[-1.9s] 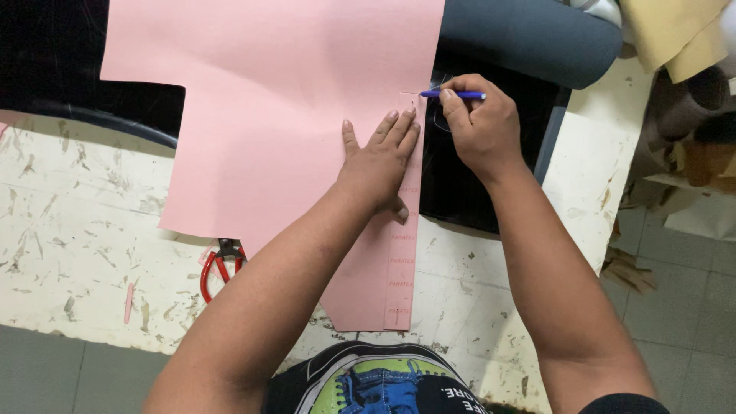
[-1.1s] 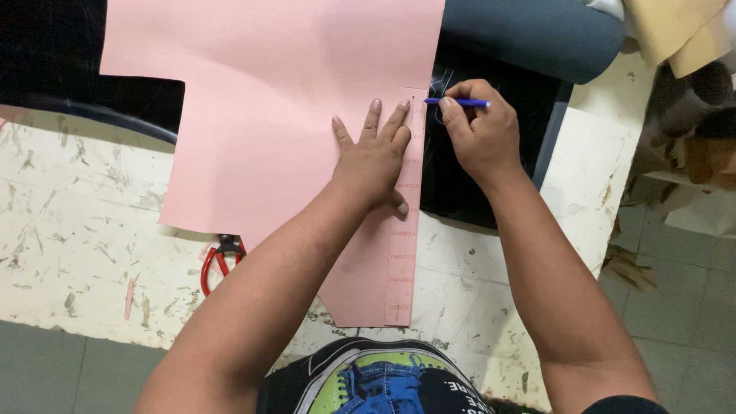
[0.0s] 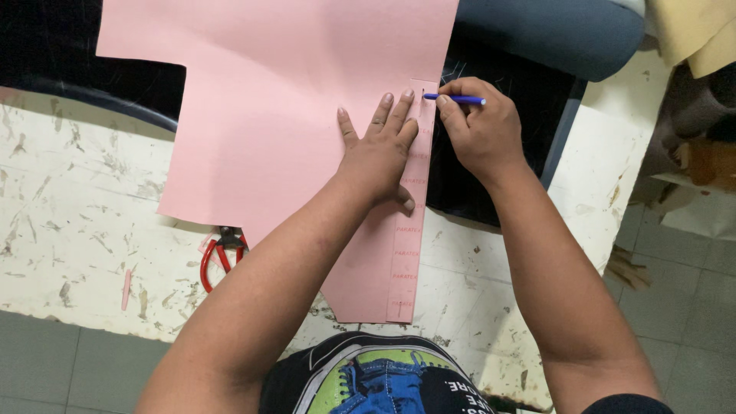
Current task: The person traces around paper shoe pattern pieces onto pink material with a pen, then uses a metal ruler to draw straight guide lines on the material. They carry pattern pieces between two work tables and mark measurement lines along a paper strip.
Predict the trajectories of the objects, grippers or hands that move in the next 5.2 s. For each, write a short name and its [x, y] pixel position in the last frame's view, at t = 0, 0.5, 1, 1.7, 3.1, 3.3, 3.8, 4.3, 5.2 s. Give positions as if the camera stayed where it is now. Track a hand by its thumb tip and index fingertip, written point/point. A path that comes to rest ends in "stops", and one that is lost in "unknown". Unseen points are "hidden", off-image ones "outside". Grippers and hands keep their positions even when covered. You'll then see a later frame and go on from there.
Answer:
blue pen: [454, 99] [451, 107] [454, 116] [455, 215] [440, 318] [437, 322] [433, 327] [441, 345] [437, 350]
left hand: [405, 217]/[412, 129] [405, 219]/[414, 124] [405, 218]/[413, 122] [393, 242]/[410, 165] [390, 279]/[406, 195] [392, 292]/[409, 192] [392, 289]/[409, 192] [387, 305]/[404, 217] [387, 311]/[404, 215]
right hand: [440, 98]/[443, 94] [438, 106]/[442, 104] [432, 115]/[443, 108] [430, 212]/[430, 204] [415, 316]/[415, 304] [412, 318]/[413, 309] [409, 327]/[411, 318] [420, 344]/[421, 332] [420, 346]/[420, 336]

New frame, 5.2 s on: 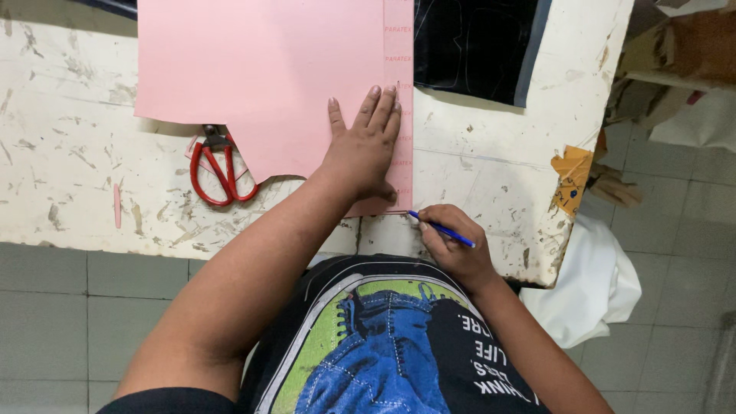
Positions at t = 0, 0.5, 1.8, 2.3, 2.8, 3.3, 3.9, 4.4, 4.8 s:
blue pen: [442, 229] [466, 214] [393, 125] [396, 143] [397, 154] [436, 102] outside outside outside
left hand: [388, 204]/[395, 102] [390, 204]/[395, 102] [355, 213]/[338, 174] [357, 224]/[342, 185] [373, 129]/[370, 73] [381, 126]/[387, 31] stops
right hand: [424, 228]/[424, 218] [448, 212]/[439, 206] [388, 145]/[394, 107] [393, 160]/[395, 110] [397, 170]/[398, 123] [424, 115]/[415, 95] outside outside outside

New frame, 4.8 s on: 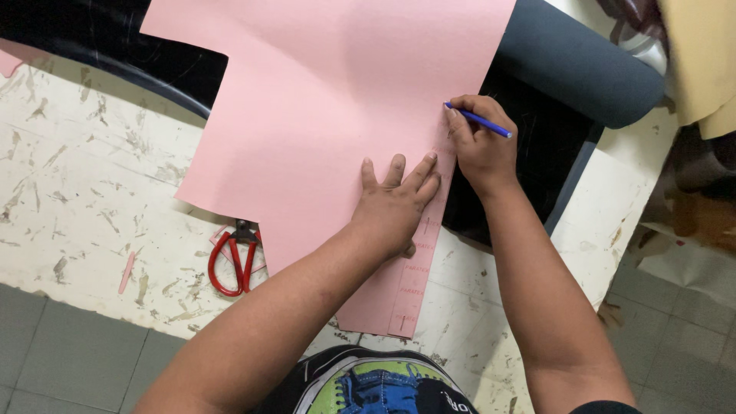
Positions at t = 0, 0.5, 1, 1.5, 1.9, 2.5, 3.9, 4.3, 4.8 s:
blue pen: [478, 120] [484, 156] [464, 173] [457, 167] [458, 221] [442, 227] [428, 336] [418, 344] [465, 334]
left hand: [404, 257]/[437, 174] [408, 239]/[430, 191] [409, 250]/[417, 236] [407, 254]/[418, 234] [408, 273]/[416, 258] [407, 283]/[412, 252] [402, 292]/[414, 258] [400, 292]/[413, 258] [395, 316]/[413, 255]
right hand: [449, 108]/[453, 102] [451, 153]/[450, 150] [434, 178]/[436, 175] [429, 174]/[435, 170] [425, 227]/[427, 220] [416, 238]/[420, 232] [398, 336]/[400, 329] [391, 345]/[393, 336] [434, 322]/[437, 309]

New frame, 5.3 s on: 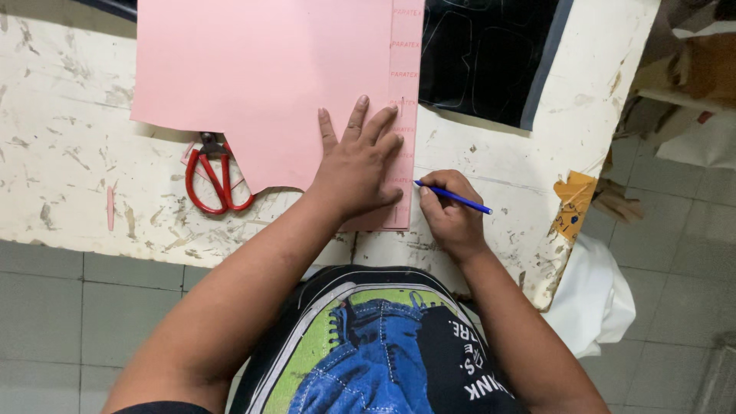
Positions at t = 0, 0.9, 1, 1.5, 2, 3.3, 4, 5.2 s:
blue pen: [453, 197] [446, 240] [445, 243] [466, 133] [451, 131] [473, 36] outside [428, 195]
left hand: [395, 197]/[396, 142] [397, 209]/[397, 138] [397, 209]/[397, 138] [400, 183]/[399, 113] [397, 181]/[403, 115] [395, 111]/[410, 45] [395, 122]/[415, 6] [292, 278]/[274, 251]
right hand: [424, 188]/[427, 182] [422, 235]/[422, 227] [420, 237]/[420, 228] [430, 123]/[433, 114] [425, 118]/[428, 108] [434, 16]/[438, 4] outside [428, 204]/[451, 174]

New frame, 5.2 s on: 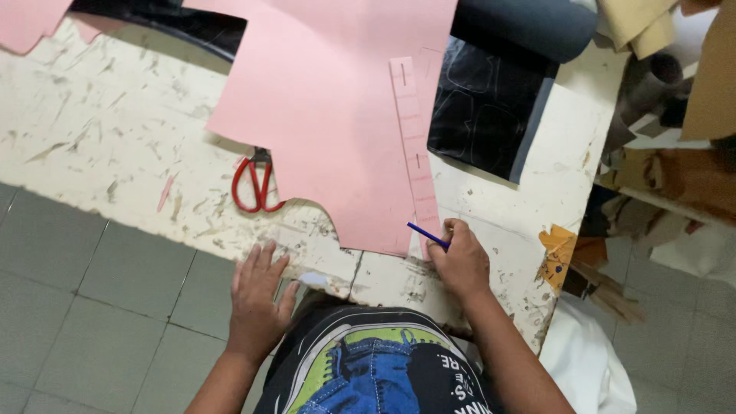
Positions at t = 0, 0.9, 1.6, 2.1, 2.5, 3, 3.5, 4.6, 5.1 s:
blue pen: [429, 236] [275, 201] outside outside outside outside outside outside outside
long pink slotted template strip: [416, 159] [261, 141] outside outside outside hidden hidden hidden hidden
left hand: [296, 287]/[287, 258] [111, 306]/[114, 288] outside outside outside outside outside outside outside
right hand: [428, 243]/[450, 220] [260, 213]/[267, 204] [10, 11]/[30, 4] outside outside outside outside outside outside

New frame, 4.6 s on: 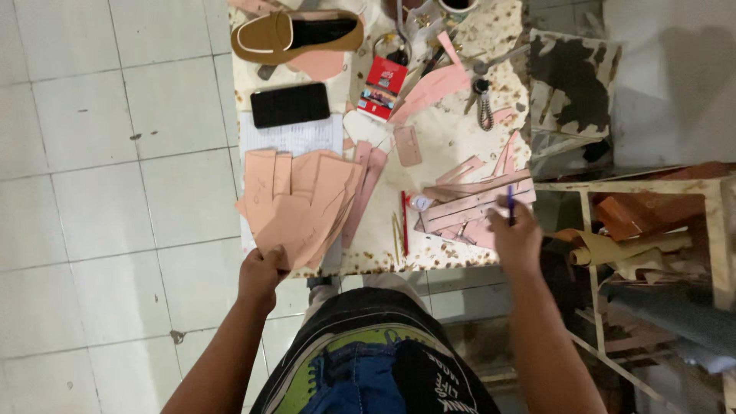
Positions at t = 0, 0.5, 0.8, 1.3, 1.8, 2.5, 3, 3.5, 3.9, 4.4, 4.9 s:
blue pen: [511, 206] [536, 174] [540, 175] [549, 191] [576, 188] [534, 205] [522, 204] [503, 113] [485, 121] [499, 107] [499, 55]
wide pink lined pattern strip: [474, 207] [472, 207] [474, 208] [481, 215] [507, 208] [483, 216] [469, 212] stops
left hand: [284, 227]/[289, 235] [294, 232]/[294, 242] [298, 230]/[296, 240] [306, 228]/[303, 237] [307, 230]/[291, 234] [343, 285]/[310, 278] [435, 295]/[423, 282] [516, 235]/[484, 202] [526, 235]/[485, 204] [510, 207]/[473, 200] [503, 178]/[469, 181]
right hand: [485, 201]/[493, 190] [512, 170]/[539, 160] [511, 173]/[532, 163] [522, 187]/[538, 185] [551, 188]/[556, 185] [518, 214]/[524, 198] [524, 219]/[517, 200] [512, 122]/[494, 109] [500, 129]/[470, 114] [503, 115]/[479, 108] [501, 71]/[476, 52]

